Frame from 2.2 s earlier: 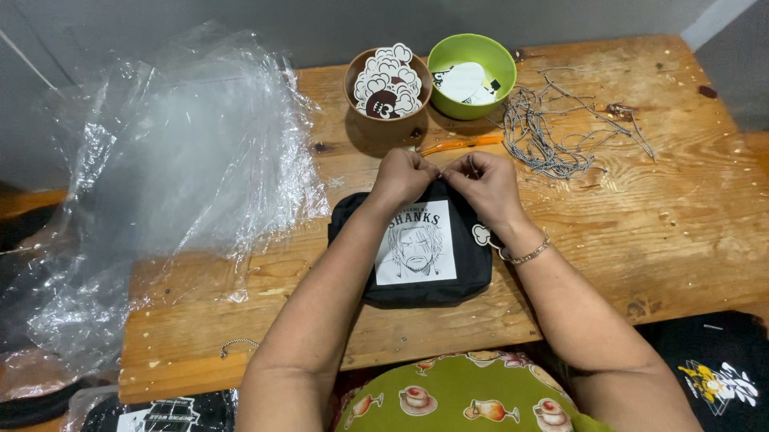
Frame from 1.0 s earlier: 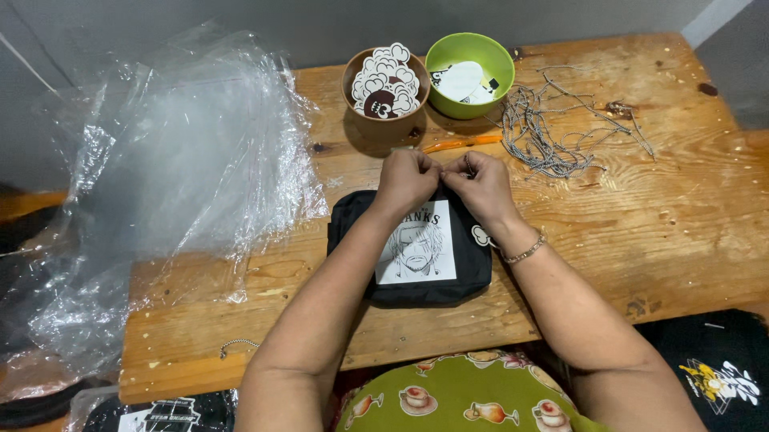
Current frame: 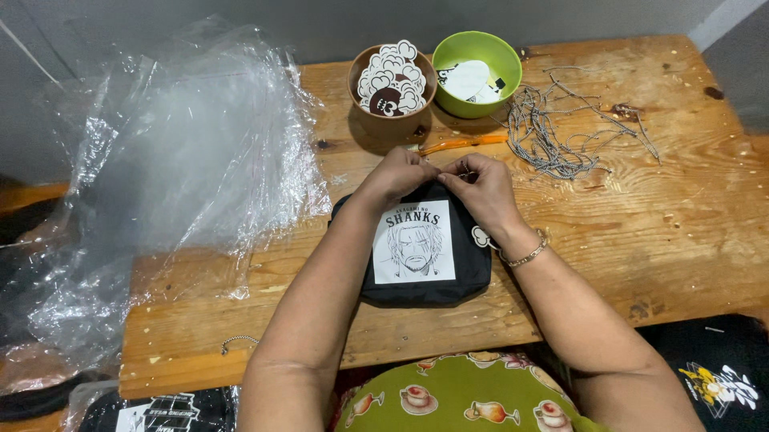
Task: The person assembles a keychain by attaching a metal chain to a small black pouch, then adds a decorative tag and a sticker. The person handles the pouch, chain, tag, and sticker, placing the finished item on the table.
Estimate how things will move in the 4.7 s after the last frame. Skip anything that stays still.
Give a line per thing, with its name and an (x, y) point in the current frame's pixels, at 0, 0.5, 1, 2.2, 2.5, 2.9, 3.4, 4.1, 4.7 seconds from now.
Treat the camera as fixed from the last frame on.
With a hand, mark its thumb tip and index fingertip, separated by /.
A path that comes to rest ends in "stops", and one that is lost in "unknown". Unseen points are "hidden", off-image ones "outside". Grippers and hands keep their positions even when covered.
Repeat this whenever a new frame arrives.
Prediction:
left hand: (435, 172)/(430, 179) (438, 173)/(435, 176) (432, 174)/(430, 178) (439, 175)/(433, 180) (441, 170)/(434, 174) (436, 165)/(435, 170) (439, 172)/(433, 177) (437, 161)/(435, 178) (460, 158)/(452, 174)
right hand: (439, 178)/(441, 171) (440, 179)/(442, 173) (437, 179)/(440, 173) (444, 178)/(446, 169) (441, 174)/(443, 165) (440, 176)/(441, 168) (435, 178)/(435, 171) (447, 172)/(446, 170) (463, 165)/(456, 159)

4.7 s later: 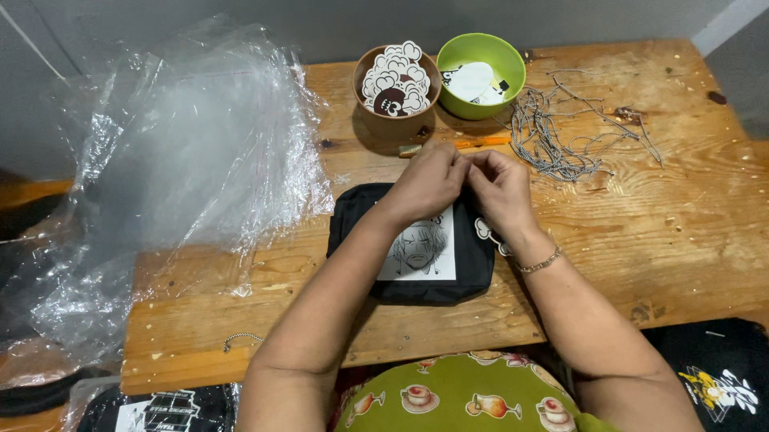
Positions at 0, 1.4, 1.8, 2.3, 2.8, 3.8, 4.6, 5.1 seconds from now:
skull and crossbones tag: (494, 235) (492, 217) (495, 208) (495, 196) (491, 194) (480, 189) (480, 194) (471, 185)
metal ball chain: hidden (483, 165) (482, 181) (472, 174) (453, 176) (475, 165) (468, 173) (457, 185)
left hand: (464, 159)/(456, 174) (473, 162)/(476, 164) (476, 186)/(476, 184) (474, 161)/(470, 165) (445, 154)/(442, 141) (475, 156)/(479, 154) (464, 161)/(464, 164) (452, 155)/(450, 159)
right hand: (466, 165)/(460, 160) (488, 163)/(482, 162) (476, 179)/(482, 167) (476, 169)/(471, 164) (465, 206)/(466, 198) (477, 163)/(478, 161) (474, 167)/(477, 169) (469, 208)/(469, 205)

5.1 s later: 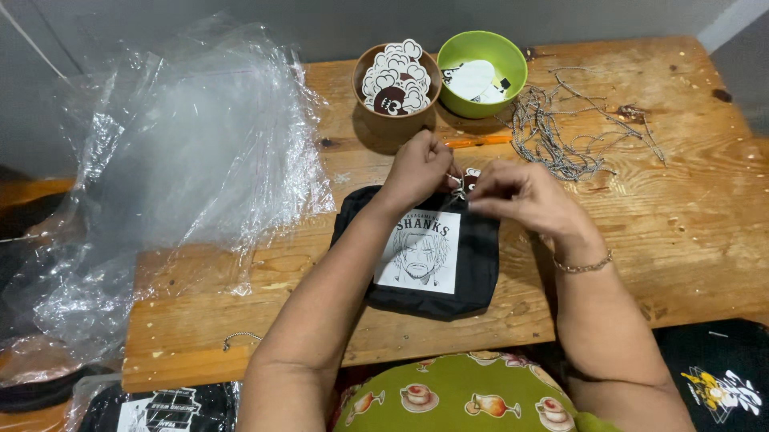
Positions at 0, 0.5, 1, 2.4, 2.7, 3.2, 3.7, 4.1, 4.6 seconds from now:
black pouch with Shanks print: (416, 251) (415, 247) (417, 249) (430, 234) (432, 233) (431, 233) (426, 233) stops
skull and crossbones tag: (472, 184) (479, 197) (476, 194) (484, 243) (485, 243) (472, 237) (466, 230) (467, 217) (463, 220)
metal ball chain: (458, 184) (455, 182) (455, 182) (489, 209) (492, 210) (489, 205) (480, 196) (472, 183) (462, 171)
left hand: (453, 153)/(451, 157) (477, 269)/(452, 190) (467, 306)/(420, 223) (467, 271)/(464, 208) (499, 281)/(467, 209) (443, 257)/(471, 225) (443, 220)/(413, 176) (453, 220)/(418, 174) (465, 226)/(431, 180)
right hand: (470, 207)/(470, 203) (477, 195)/(476, 175) (466, 204)/(475, 167) (504, 208)/(518, 220) (507, 220)/(517, 212) (502, 211)/(506, 196) (501, 200)/(495, 188) (501, 185)/(501, 172) (486, 203)/(490, 188)

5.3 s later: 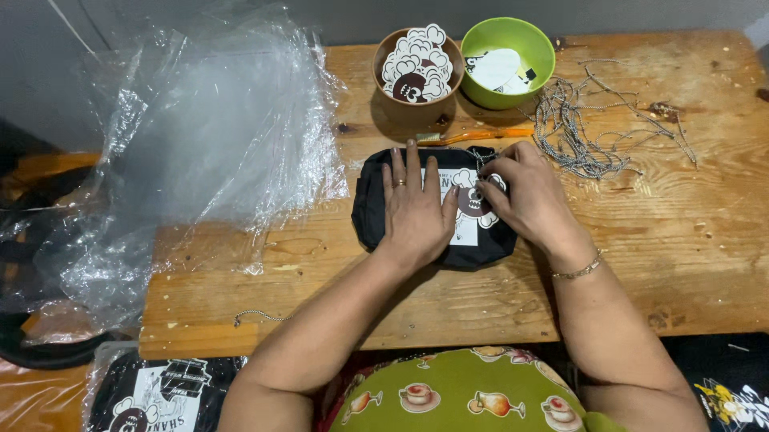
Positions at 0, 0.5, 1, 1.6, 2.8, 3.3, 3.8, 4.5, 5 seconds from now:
skull and crossbones tag: (476, 199) (472, 200) (473, 199) (454, 204) (449, 186) (444, 196) (435, 219) stops
oval globe sticker: (495, 67) (495, 67) (495, 67) (495, 67) (480, 62) (500, 45) (445, 183) (435, 170) (440, 173)
left hand: (457, 189)/(433, 159) (465, 203)/(429, 163) (466, 201)/(436, 160) (466, 200)/(433, 163) (454, 193)/(428, 154) (454, 198)/(427, 157) (425, 153)/(432, 154) (408, 150)/(408, 142) (405, 154)/(410, 151)
right hand: (482, 188)/(483, 175) (485, 193)/(489, 188) (479, 191)/(481, 180) (501, 166)/(497, 161) (492, 78)/(495, 78) (528, 22)/(532, 21) (465, 173)/(455, 165) (460, 175)/(453, 149) (461, 172)/(455, 149)

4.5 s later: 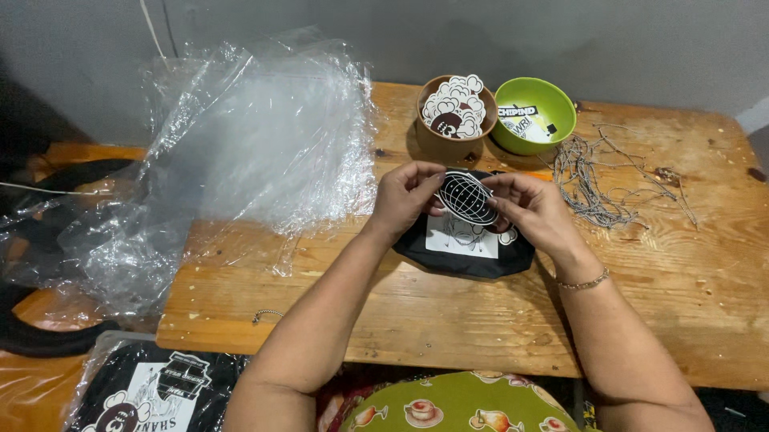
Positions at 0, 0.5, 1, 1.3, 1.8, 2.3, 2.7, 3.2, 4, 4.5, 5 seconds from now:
oval globe sticker: (466, 198) (471, 201) (474, 201) (474, 203) (475, 230) (478, 188) (477, 190) (477, 199) (440, 234) stops
left hand: (444, 177)/(443, 170) (440, 180)/(444, 178) (456, 196)/(456, 188) (455, 196)/(456, 187) (466, 214)/(469, 203) (466, 221)/(468, 203) (454, 210)/(460, 195) (456, 216)/(461, 202) (412, 212)/(390, 185) (419, 234)/(394, 190) (420, 228)/(392, 185)
right hand: (489, 205)/(484, 181) (492, 201)/(488, 180) (497, 199)/(494, 181) (502, 199)/(497, 183) (495, 209)/(488, 195) (500, 196)/(502, 188) (492, 211)/(493, 200) (502, 200)/(503, 186) (465, 235)/(459, 222) (462, 237)/(458, 222) (476, 219)/(475, 202)

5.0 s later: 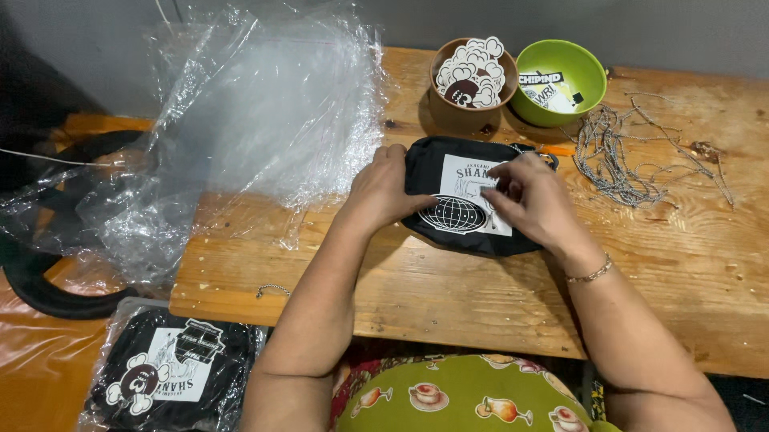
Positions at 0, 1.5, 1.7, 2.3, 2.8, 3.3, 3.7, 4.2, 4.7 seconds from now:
black pouch with Shanks print: (478, 197) (499, 228) (499, 228) (499, 228) (499, 228) (494, 226) (499, 238) (503, 256) (511, 262)
skull and crossbones tag: (514, 190) (514, 190) (514, 190) (514, 190) (514, 190) (514, 190) (543, 250) (540, 275) (541, 288)
oval globe sticker: (452, 214) (468, 240) (468, 240) (468, 240) (468, 240) (468, 240) (471, 243) (468, 247) (470, 253)
clear plastic bag: (288, 108) (288, 95) (473, 98) (470, 141) (433, 135) (378, 102) (366, 114) (344, 125) (346, 146)
left hand: (430, 204)/(403, 159) (335, 127)/(337, 127) (468, 166)/(456, 172) (482, 202)/(463, 169) (424, 162)/(428, 155) (354, 141)/(363, 144) (389, 153)/(393, 149) (402, 156)/(395, 143) (435, 176)/(426, 150)
right hand: (490, 197)/(490, 178) (528, 165)/(540, 160) (587, 140)/(537, 141) (507, 178)/(481, 162) (472, 220)/(460, 180) (503, 197)/(509, 160) (488, 221)/(514, 177) (491, 225)/(511, 186) (527, 213)/(531, 207)

